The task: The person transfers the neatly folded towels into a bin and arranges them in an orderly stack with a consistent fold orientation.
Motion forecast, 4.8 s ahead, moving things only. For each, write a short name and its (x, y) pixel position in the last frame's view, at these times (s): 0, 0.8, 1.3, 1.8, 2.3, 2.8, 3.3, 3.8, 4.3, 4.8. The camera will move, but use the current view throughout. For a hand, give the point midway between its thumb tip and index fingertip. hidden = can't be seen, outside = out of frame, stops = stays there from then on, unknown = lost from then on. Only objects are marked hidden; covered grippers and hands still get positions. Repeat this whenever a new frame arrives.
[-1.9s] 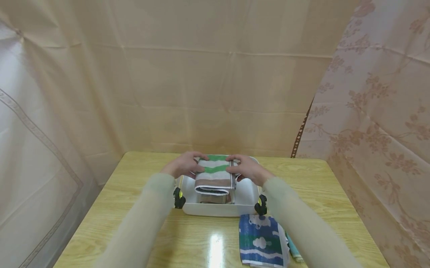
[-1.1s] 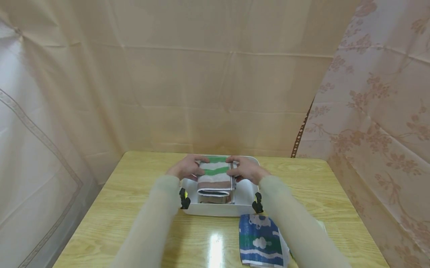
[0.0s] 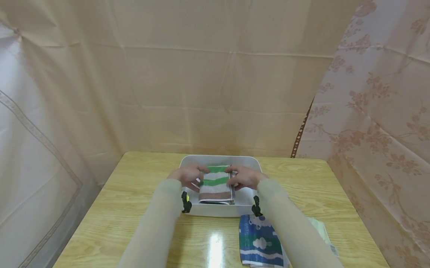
left hand: (208, 177) (207, 179) (208, 179) (209, 177) (208, 173) (212, 176) (217, 186) (213, 203) (213, 222) (213, 234)
right hand: (226, 177) (229, 180) (229, 182) (229, 181) (233, 176) (236, 175) (239, 177) (250, 182) (264, 186) (269, 193)

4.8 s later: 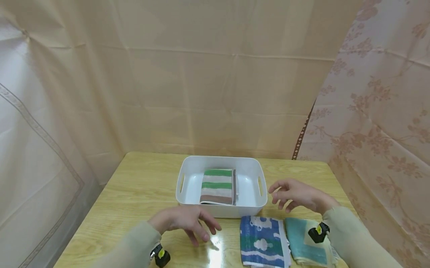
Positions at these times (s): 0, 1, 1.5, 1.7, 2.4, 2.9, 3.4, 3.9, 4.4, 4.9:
left hand: (215, 234) (210, 237) (213, 235) (215, 236) (227, 241) (235, 239) (239, 238) (241, 239) (243, 240) (241, 235)
right hand: (271, 194) (274, 207) (272, 216) (271, 219) (270, 228) (270, 230) (270, 230) (270, 230) (269, 230) (266, 226)

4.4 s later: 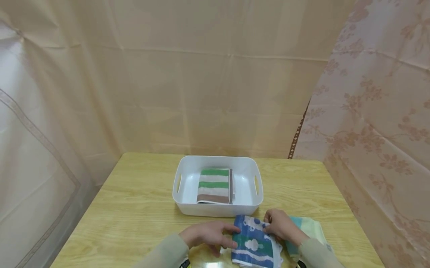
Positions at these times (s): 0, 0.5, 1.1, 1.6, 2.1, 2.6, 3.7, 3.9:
dark blue patterned towel: (255, 243) (252, 242) (248, 240) (247, 237) (242, 234) (237, 230) (231, 214) (229, 211)
left hand: (239, 239) (238, 234) (231, 228) (230, 225) (232, 223) (230, 222) (221, 200) (219, 196)
right hand: (265, 228) (262, 225) (259, 221) (259, 219) (257, 217) (254, 217) (246, 201) (245, 199)

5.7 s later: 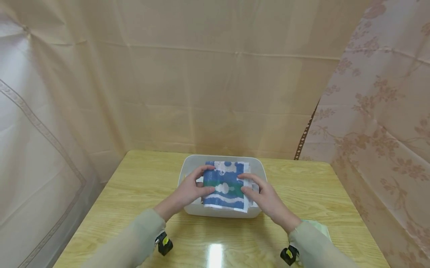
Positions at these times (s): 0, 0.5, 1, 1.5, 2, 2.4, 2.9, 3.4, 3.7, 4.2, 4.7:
left hand: (216, 178) (216, 175) (214, 173) (213, 177) (213, 181) (212, 182) (211, 184) (210, 184) (209, 182) (213, 181) (221, 195)
right hand: (241, 181) (238, 178) (235, 175) (232, 177) (232, 183) (231, 184) (232, 186) (233, 184) (238, 180) (246, 175) (259, 173)

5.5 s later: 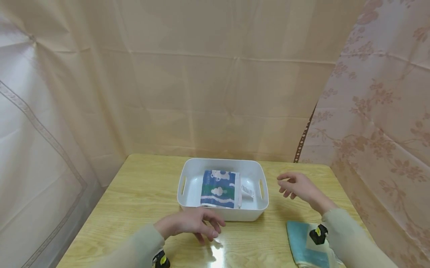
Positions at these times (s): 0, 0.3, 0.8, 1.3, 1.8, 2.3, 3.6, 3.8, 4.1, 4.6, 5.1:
turquoise and pale yellow towel: (308, 246) (308, 246) (308, 246) (308, 246) (311, 247) (306, 249) (275, 251) (265, 251) (257, 255) (243, 248) (236, 234)
left hand: (222, 230) (219, 234) (221, 237) (228, 238) (233, 238) (236, 239) (243, 238) (243, 236) (242, 234) (242, 233) (242, 228)
right hand: (278, 181) (285, 188) (294, 205) (297, 221) (296, 224) (295, 230) (271, 228) (268, 228) (263, 230) (254, 229) (250, 218)

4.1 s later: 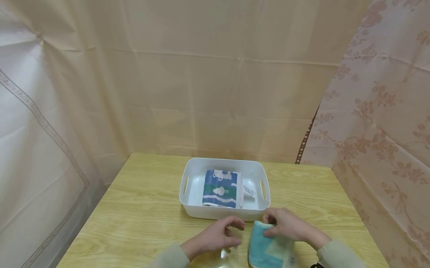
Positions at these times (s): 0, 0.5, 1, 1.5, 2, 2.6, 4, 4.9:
turquoise and pale yellow towel: (270, 246) (258, 244) (253, 234) (248, 228) (246, 222) (243, 211) (231, 183) (223, 184)
left hand: (244, 233) (243, 233) (243, 228) (239, 219) (237, 213) (231, 202) (222, 179) (215, 182)
right hand: (265, 230) (256, 228) (252, 218) (249, 210) (251, 205) (254, 194) (240, 176) (231, 180)

